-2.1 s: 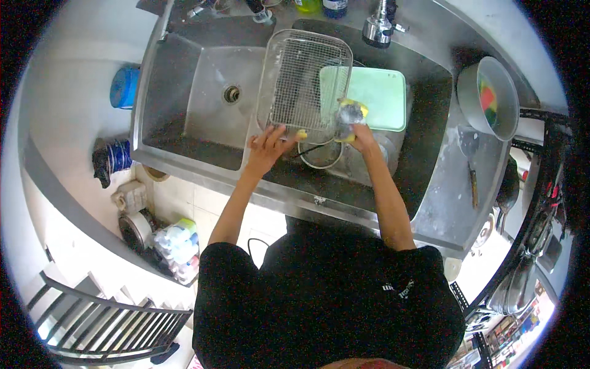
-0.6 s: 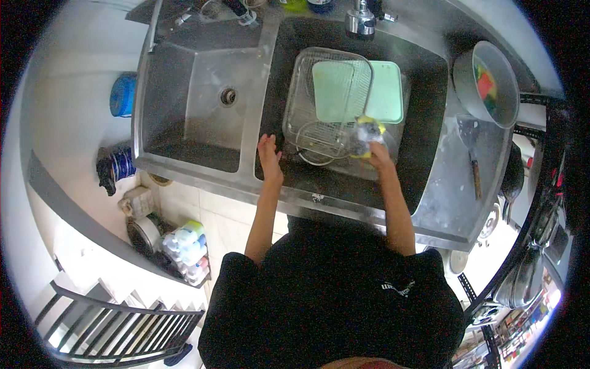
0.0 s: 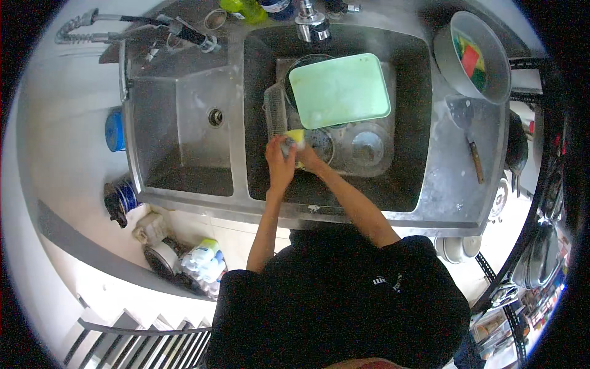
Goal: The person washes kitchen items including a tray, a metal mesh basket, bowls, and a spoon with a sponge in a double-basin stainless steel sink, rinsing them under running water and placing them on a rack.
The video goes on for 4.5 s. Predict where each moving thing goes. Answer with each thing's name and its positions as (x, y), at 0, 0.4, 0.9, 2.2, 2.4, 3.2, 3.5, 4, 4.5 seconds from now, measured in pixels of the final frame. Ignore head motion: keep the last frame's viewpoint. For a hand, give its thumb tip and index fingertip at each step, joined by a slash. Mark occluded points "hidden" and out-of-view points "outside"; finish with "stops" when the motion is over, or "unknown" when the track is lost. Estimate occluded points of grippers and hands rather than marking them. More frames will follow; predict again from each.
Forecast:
metal mesh basket: (277, 113) (271, 113) (270, 129) stops
soapy yellow sponge: (294, 144) (353, 140) (362, 130) (301, 120) (316, 104) (362, 73) (344, 129) (346, 95) (280, 172)
light green tray: (339, 90) (339, 90) (339, 94) (323, 164) (328, 179) (296, 209) (300, 187) (313, 181) (307, 155)
left hand: (294, 147)/(285, 137) (291, 138)/(283, 130) (303, 126)/(293, 124) (276, 177)/(279, 165) (283, 194)/(282, 178) (258, 239)/(260, 220) (268, 217)/(268, 199) (272, 206)/(272, 188) (256, 184)/(262, 172)
right hand: (289, 151)/(288, 139) (346, 126)/(349, 125) (359, 122)/(360, 122) (292, 134)/(301, 113) (305, 113)/(315, 100) (356, 100)/(361, 78) (337, 149)/(348, 123) (329, 105)/(353, 77) (280, 183)/(263, 168)

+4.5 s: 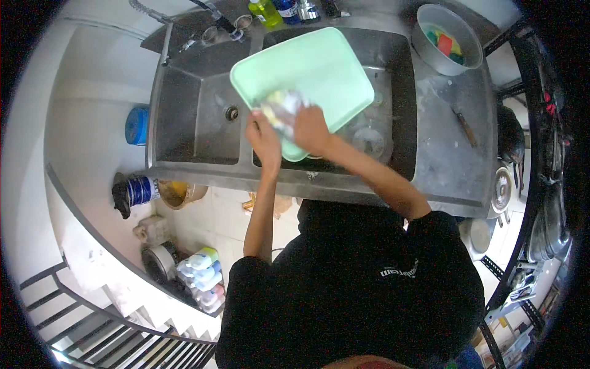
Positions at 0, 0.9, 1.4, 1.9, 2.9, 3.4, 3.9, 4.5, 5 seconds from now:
soapy yellow sponge: (281, 110) (302, 100) (293, 119) (338, 116) (363, 68) (308, 106) (329, 52) (381, 74) (340, 137)
light green tray: (303, 90) (314, 105) (302, 95) (304, 93) (324, 109) (314, 92) (316, 92) (316, 91) (331, 100)
left hand: (260, 109)/(267, 110) (267, 119)/(273, 122) (256, 117)/(263, 118) (272, 120)/(280, 119) (313, 138)/(308, 120) (290, 122)/(289, 109) (297, 122)/(293, 105) (283, 106)/(292, 101) (318, 113)/(320, 108)
right hand: (281, 123)/(268, 103) (310, 112)/(302, 99) (291, 141)/(284, 109) (320, 127)/(326, 107) (354, 77)/(356, 66) (303, 112)/(297, 96) (326, 67)/(326, 50) (366, 77)/(372, 63) (332, 160)/(337, 123)

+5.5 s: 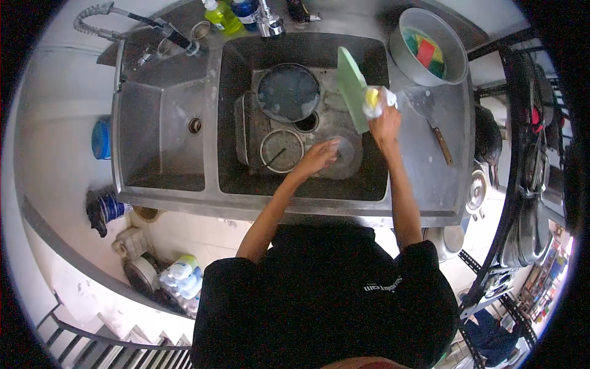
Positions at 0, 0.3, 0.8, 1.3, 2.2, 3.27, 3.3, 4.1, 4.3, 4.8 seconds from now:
metal mesh basket: (246, 129) (246, 129) (246, 129) (246, 129) (246, 129) (279, 87) (276, 87) (295, 89) (304, 92) (285, 94)
soapy yellow sponge: (377, 101) (371, 77) (372, 78) (355, 136) (343, 139) (327, 108) (314, 106) (349, 123) (301, 118) (300, 129)
light green tray: (353, 89) (342, 65) (330, 59) (339, 61) stops
black long-handled spoon: (275, 158) (275, 158) (278, 158) (286, 157) (297, 150) stops
left hand: (334, 149)/(337, 139) (293, 153)/(296, 151) (275, 174)/(272, 165) (283, 172)/(279, 167) (276, 172)/(275, 166) (239, 80)/(255, 80) (243, 79)/(260, 80) (231, 107)/(247, 98) (242, 112)/(259, 103) (239, 120)/(261, 109)
right hand: (372, 113)/(379, 90) (374, 84)/(369, 70) (373, 90)/(367, 69) (348, 143)/(352, 126) (334, 143)/(345, 128) (337, 97)/(348, 71) (317, 94)/(331, 61) (331, 130)/(336, 109) (301, 136)/(296, 114) (286, 144)/(285, 121)

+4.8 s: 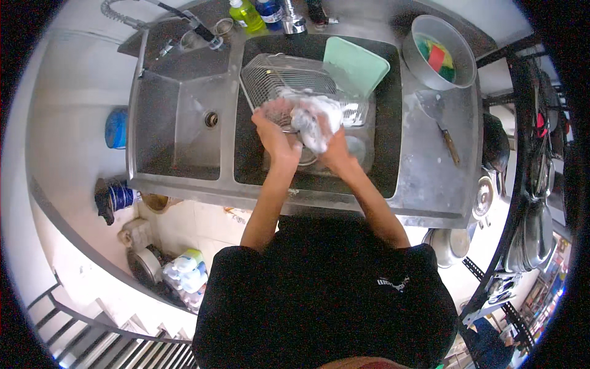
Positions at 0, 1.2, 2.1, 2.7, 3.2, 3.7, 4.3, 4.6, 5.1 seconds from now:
metal mesh basket: (302, 89) (277, 105) (297, 126) (326, 93) (325, 95) (303, 123) (317, 102) (311, 111) (299, 105)
soapy yellow sponge: (316, 120) (328, 55) (330, 88) (297, 116) (299, 112) (370, 71) (313, 125) (348, 90) (354, 77)
left hand: (259, 110)/(280, 101) (203, 127)/(218, 126) (268, 119)/(261, 130) (272, 113)/(275, 119) (263, 121)/(270, 124) (237, 129)/(251, 129) (242, 119)/(259, 112) (241, 121)/(261, 116) (229, 124)/(241, 115)
right hand: (303, 134)/(303, 112) (321, 56)/(315, 44) (319, 107)/(308, 87) (299, 131)/(290, 100) (304, 128)/(290, 101) (366, 68)/(370, 57) (306, 140)/(300, 120) (332, 99)/(340, 79) (349, 78)/(358, 63)

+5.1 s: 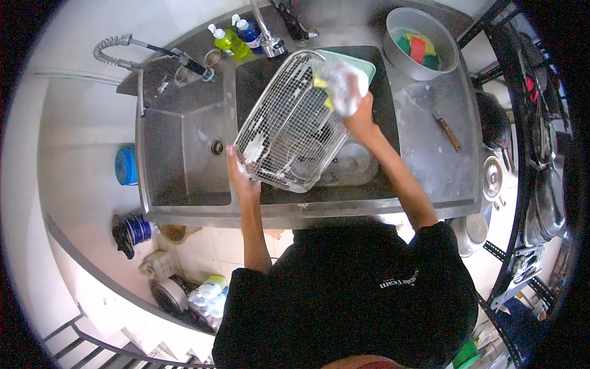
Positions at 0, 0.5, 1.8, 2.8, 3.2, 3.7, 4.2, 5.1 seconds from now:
metal mesh basket: (295, 122) (301, 134) (319, 134) (359, 115) (351, 120) (355, 107) stops
soapy yellow sponge: (339, 87) (332, 72) (334, 167) (385, 113) (383, 107) (373, 122) (348, 136) (320, 126)
black long-handled spoon: (318, 159) (318, 159) (318, 159) (318, 159) (318, 159) (312, 158) (289, 140) (288, 166)
left hand: (231, 150)/(242, 140) (232, 154)/(245, 146) (294, 155)/(288, 146) (300, 118)/(308, 121) (304, 171)/(299, 171) (319, 162)/(322, 163) (303, 163)/(306, 166) (306, 161)/(305, 155)
right hand: (335, 89)/(340, 73) (327, 69)/(329, 58) (318, 183)/(329, 155) (383, 128)/(375, 104) (385, 122)/(375, 101) (367, 129)/(374, 109) (350, 133)/(354, 127) (321, 135)/(316, 110)

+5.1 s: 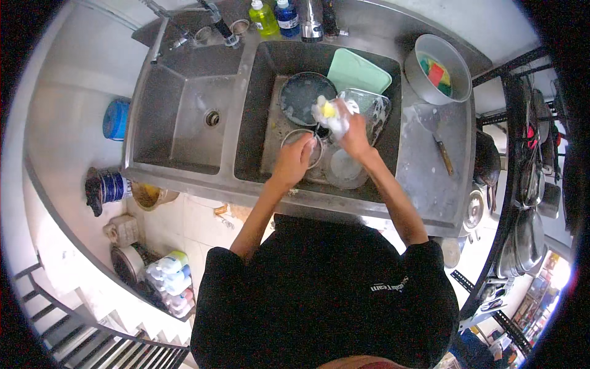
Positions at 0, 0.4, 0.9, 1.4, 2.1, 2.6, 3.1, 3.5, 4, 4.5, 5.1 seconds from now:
soapy yellow sponge: (333, 114) (351, 120) (345, 121) (359, 118) (359, 122) (368, 118) (388, 114) (358, 123) (372, 120) (379, 148) (369, 153)
black long-handled spoon: (316, 131) (306, 127) (324, 131) (322, 127) (332, 133) (329, 134) (337, 121) (333, 131) (346, 122) (339, 158) (341, 155)
left hand: (312, 144)/(312, 138) (294, 141)/(298, 142) (312, 142)/(311, 152) (311, 142)/(314, 145) (319, 143)/(319, 131) (328, 134)/(331, 131) (327, 129)/(327, 122) (329, 135)/(333, 124) (338, 137)/(342, 132) (345, 174)/(339, 173) (291, 172)/(283, 171)
right hand: (331, 124)/(334, 99) (356, 117)/(352, 103) (344, 119)/(340, 109) (350, 119)/(350, 111) (360, 117)/(362, 106) (354, 123)/(366, 107) (405, 110)/(401, 101) (352, 124)/(358, 108) (382, 115)/(376, 112) (368, 151)/(379, 140) (359, 156)/(372, 143)

